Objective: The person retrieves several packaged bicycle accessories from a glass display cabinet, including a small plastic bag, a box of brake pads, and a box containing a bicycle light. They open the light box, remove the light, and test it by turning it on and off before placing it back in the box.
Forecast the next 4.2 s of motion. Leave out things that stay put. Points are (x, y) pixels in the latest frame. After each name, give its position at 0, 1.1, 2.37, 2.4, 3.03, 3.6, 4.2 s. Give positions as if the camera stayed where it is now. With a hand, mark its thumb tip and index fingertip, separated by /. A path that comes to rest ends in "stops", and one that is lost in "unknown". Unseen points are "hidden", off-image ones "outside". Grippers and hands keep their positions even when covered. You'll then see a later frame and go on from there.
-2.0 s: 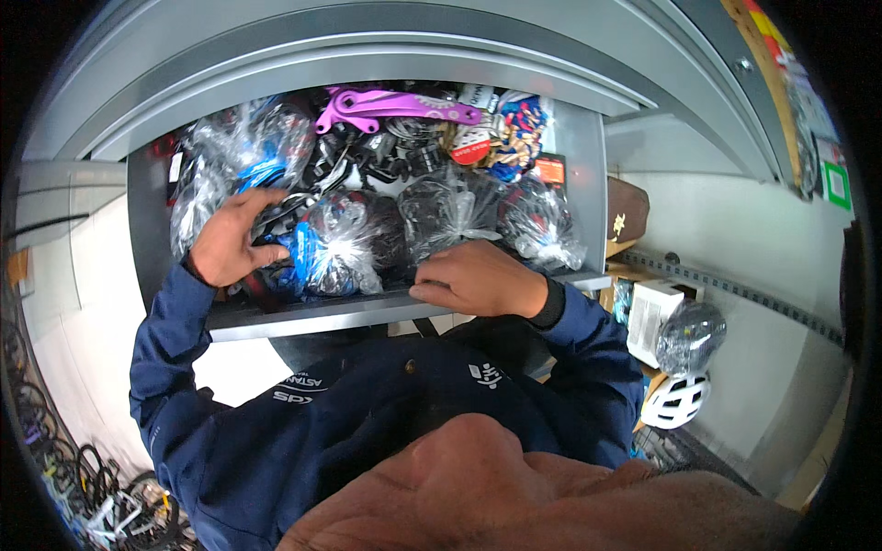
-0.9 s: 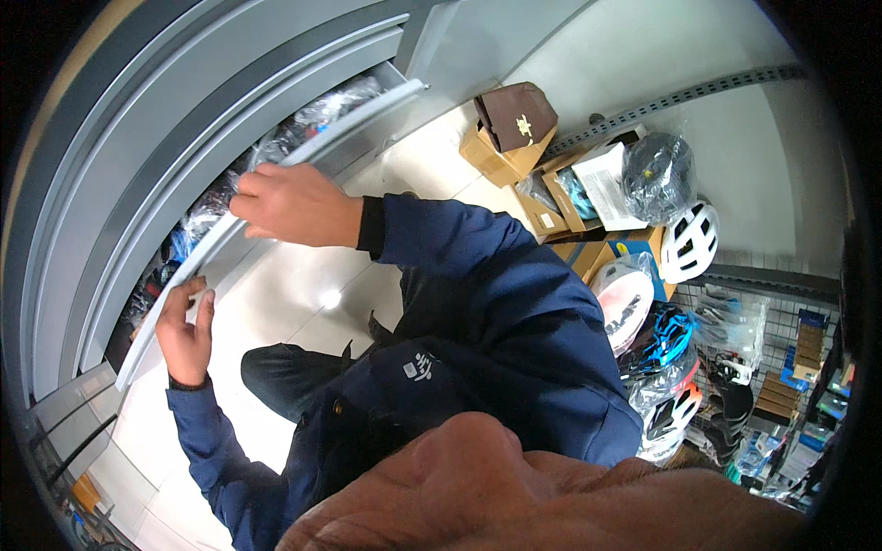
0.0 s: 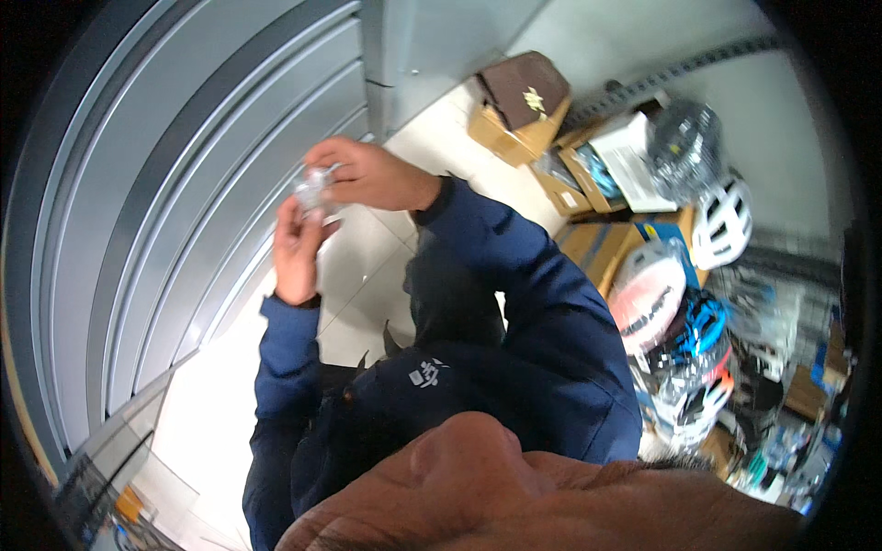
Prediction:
small clear plastic bag: (317, 190) (339, 283) (261, 282) (262, 283) (248, 305) (256, 293) (271, 293)
left hand: (315, 213)/(310, 193) (332, 290)/(327, 288) (273, 291)/(255, 285) (275, 290)/(256, 286) (256, 306)/(238, 310) (269, 290)/(241, 290) (266, 303)/(258, 306)
right hand: (323, 192)/(308, 160) (448, 134)/(451, 130) (275, 273)/(265, 264) (277, 274)/(265, 265) (258, 292)/(236, 272) (269, 305)/(267, 294) (274, 275)/(262, 275)

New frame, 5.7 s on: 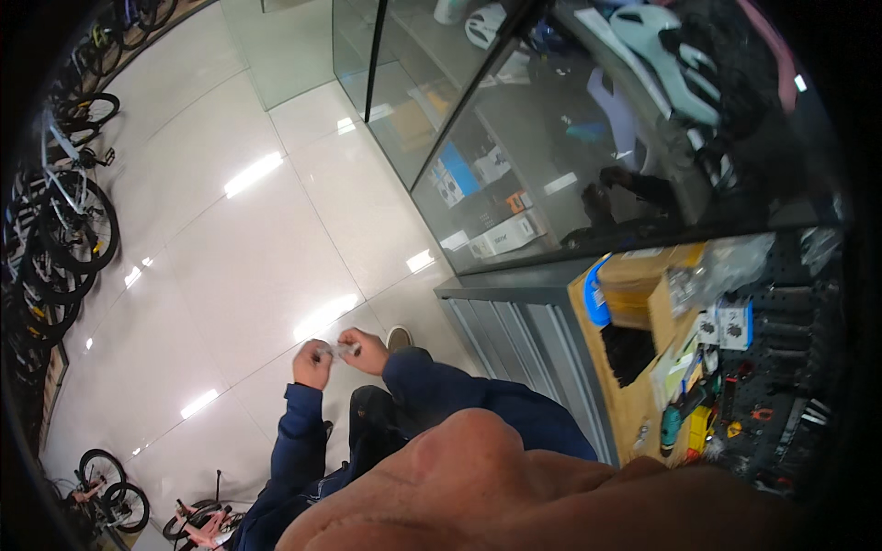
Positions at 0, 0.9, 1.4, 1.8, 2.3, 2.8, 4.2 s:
small clear plastic bag: (335, 351) (174, 232) (155, 132) (196, 57) (227, 34) (269, 81) (221, 58)
left hand: (326, 354)/(326, 350) (164, 226)/(173, 230) (148, 131)/(160, 132) (180, 54)/(192, 56) (217, 30)/(226, 35) outside outside
right hand: (340, 353)/(341, 340) (175, 215)/(185, 212) (158, 108)/(169, 109) (225, 26)/(227, 37) (248, 17)/(248, 24) (295, 66)/(289, 77) (241, 47)/(243, 51)

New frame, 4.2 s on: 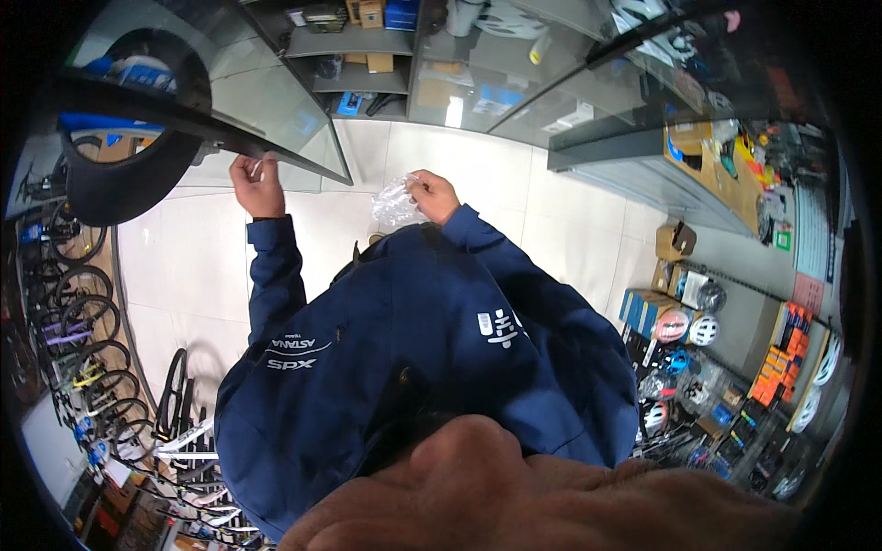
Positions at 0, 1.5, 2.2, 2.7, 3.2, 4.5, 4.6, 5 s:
small clear plastic bag: (395, 204) (484, 149) (430, 149) (426, 160) (423, 158) (451, 182) (450, 185) (475, 186)
black-framed glass cabinet door: (248, 99) (256, 135) stops
olive-green XDS accessory box: hidden (345, 53) (408, 75) (404, 81) (402, 82) (454, 131) (453, 132) (453, 140)
left hand: (269, 155)/(250, 154) (345, 47)/(312, 50) (364, 86)/(374, 73) (357, 92)/(368, 80) (356, 91)/(367, 80) (433, 124)/(446, 126) (436, 125)/(450, 127) (440, 131)/(453, 135)
right hand: (406, 183)/(403, 183) (487, 121)/(485, 125) (430, 108)/(417, 97) (427, 117)/(414, 102) (423, 116)/(412, 101) (449, 168)/(448, 163) (453, 170)/(452, 168) (472, 174)/(473, 170)

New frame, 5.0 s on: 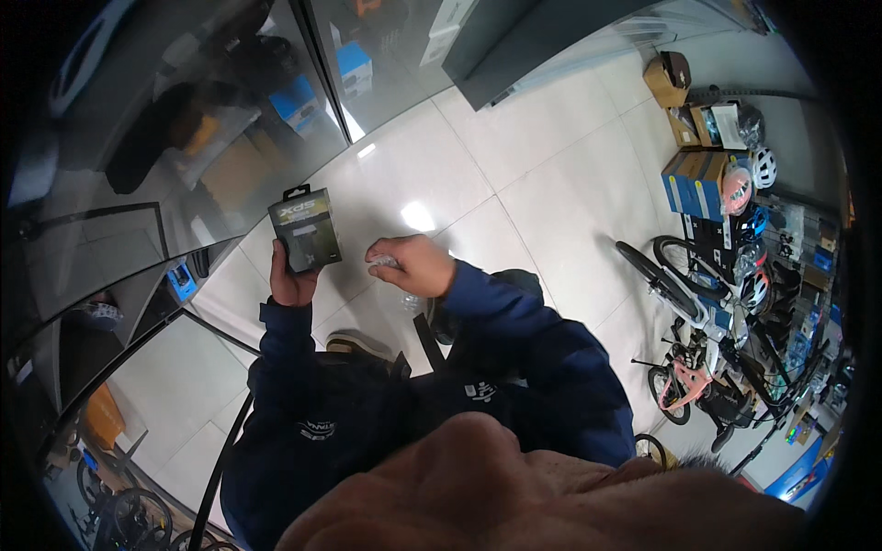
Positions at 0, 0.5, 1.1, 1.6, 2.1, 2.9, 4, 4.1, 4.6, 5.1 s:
small clear plastic bag: (400, 287) (376, 298) outside outside hidden (790, 155) (660, 128) (540, 91) (378, 58) (414, 73)
black-framed glass cabinet door: (393, 41) (393, 41) outside outside hidden (658, 47) (622, 67) stops
olive-green XDS accessory box: (306, 230) (310, 198) (304, 195) (266, 207) (268, 212) (288, 206) (320, 202) (318, 206) (308, 300) (292, 289)
olive-green XDS accessory box: hidden hidden hidden hidden hidden hidden (379, 29) (379, 29) (380, 26) (399, 46)
left hand: (274, 243)/(299, 222) (277, 217)/(300, 195) (274, 210)/(292, 185) (240, 225)/(255, 196) (237, 232)/(252, 204) (256, 223)/(271, 198) (286, 218)/(306, 196) (283, 228)/(303, 201) (289, 325)/(297, 301) (270, 320)/(278, 291)
right hand: (377, 273)/(373, 259) (364, 279)/(354, 268) outside unknown

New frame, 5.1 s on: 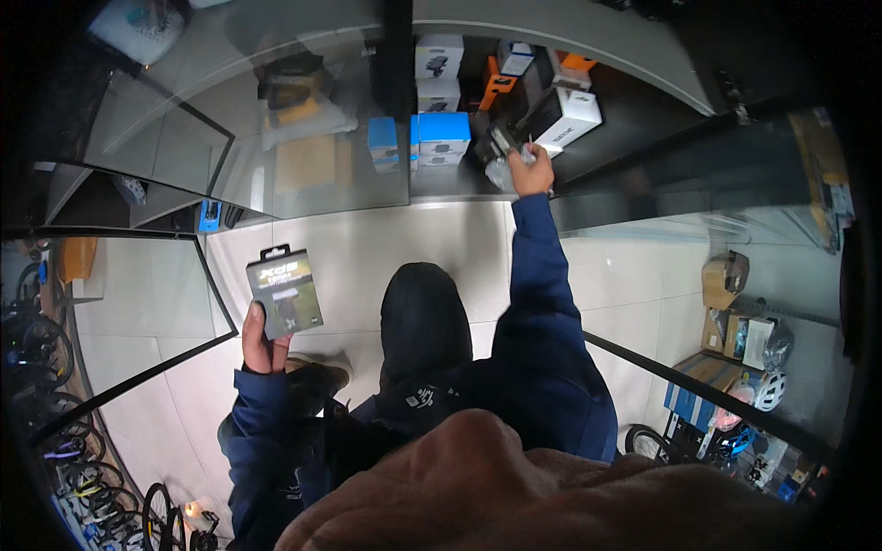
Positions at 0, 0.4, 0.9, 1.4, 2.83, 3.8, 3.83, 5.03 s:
small clear plastic bag: (502, 172) (530, 219) (501, 213) (501, 221) (481, 145) (441, 264) (449, 260) (469, 153)
olive-green XDS accessory box: (285, 293) (360, 238) (317, 229) (330, 235) (394, 225) (464, 186) (473, 186) (492, 115)
olive-green XDS accessory box: (502, 141) (482, 193) (442, 200) (446, 208) (501, 120) (506, 111) (506, 111) hidden
left hand: (251, 305)/(273, 287) (314, 199)/(351, 181) (306, 183)/(347, 166) (303, 187)/(359, 173) (335, 218)/(358, 207) (372, 214)/(383, 204) (370, 213)/(380, 200) (345, 243)/(358, 224)
right hand: (510, 148)/(526, 145) (531, 167)/(519, 159) (496, 155)/(480, 148) (501, 165)/(484, 157) (492, 130)/(512, 132) (439, 225)/(432, 205) (450, 217)/(445, 199) (477, 131)/(493, 126)

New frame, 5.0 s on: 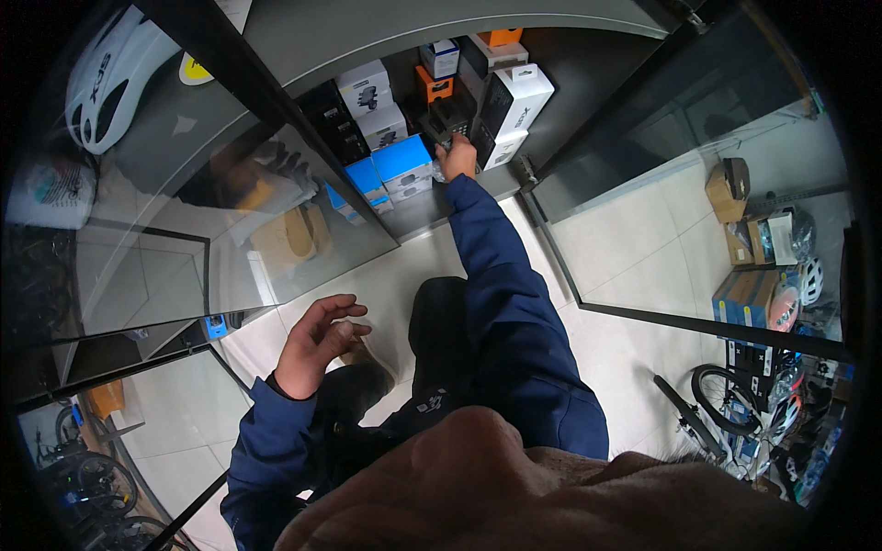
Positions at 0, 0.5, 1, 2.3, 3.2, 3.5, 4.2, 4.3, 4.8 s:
small clear plastic bag: (438, 171) (441, 174) (432, 160) (438, 264) (456, 25) (470, 20) (483, 23) (485, 26) (477, 23)
olive-green XDS accessory box: (444, 128) (442, 129) (447, 120) (444, 147) hidden hidden hidden hidden hidden
olive-green XDS accessory box: hidden hidden hidden hidden (29, 354) (27, 325) hidden (36, 415) (40, 409)
left hand: (345, 326)/(352, 300) (347, 327)/(353, 300) (349, 329)/(357, 305) (371, 314)/(368, 292) (62, 373)/(51, 380) (34, 304)/(19, 324) unknown
right hand: (437, 145)/(450, 134) (440, 149)/(453, 135) (428, 143)/(445, 136) (430, 262)/(432, 255) outside outside outside outside outside

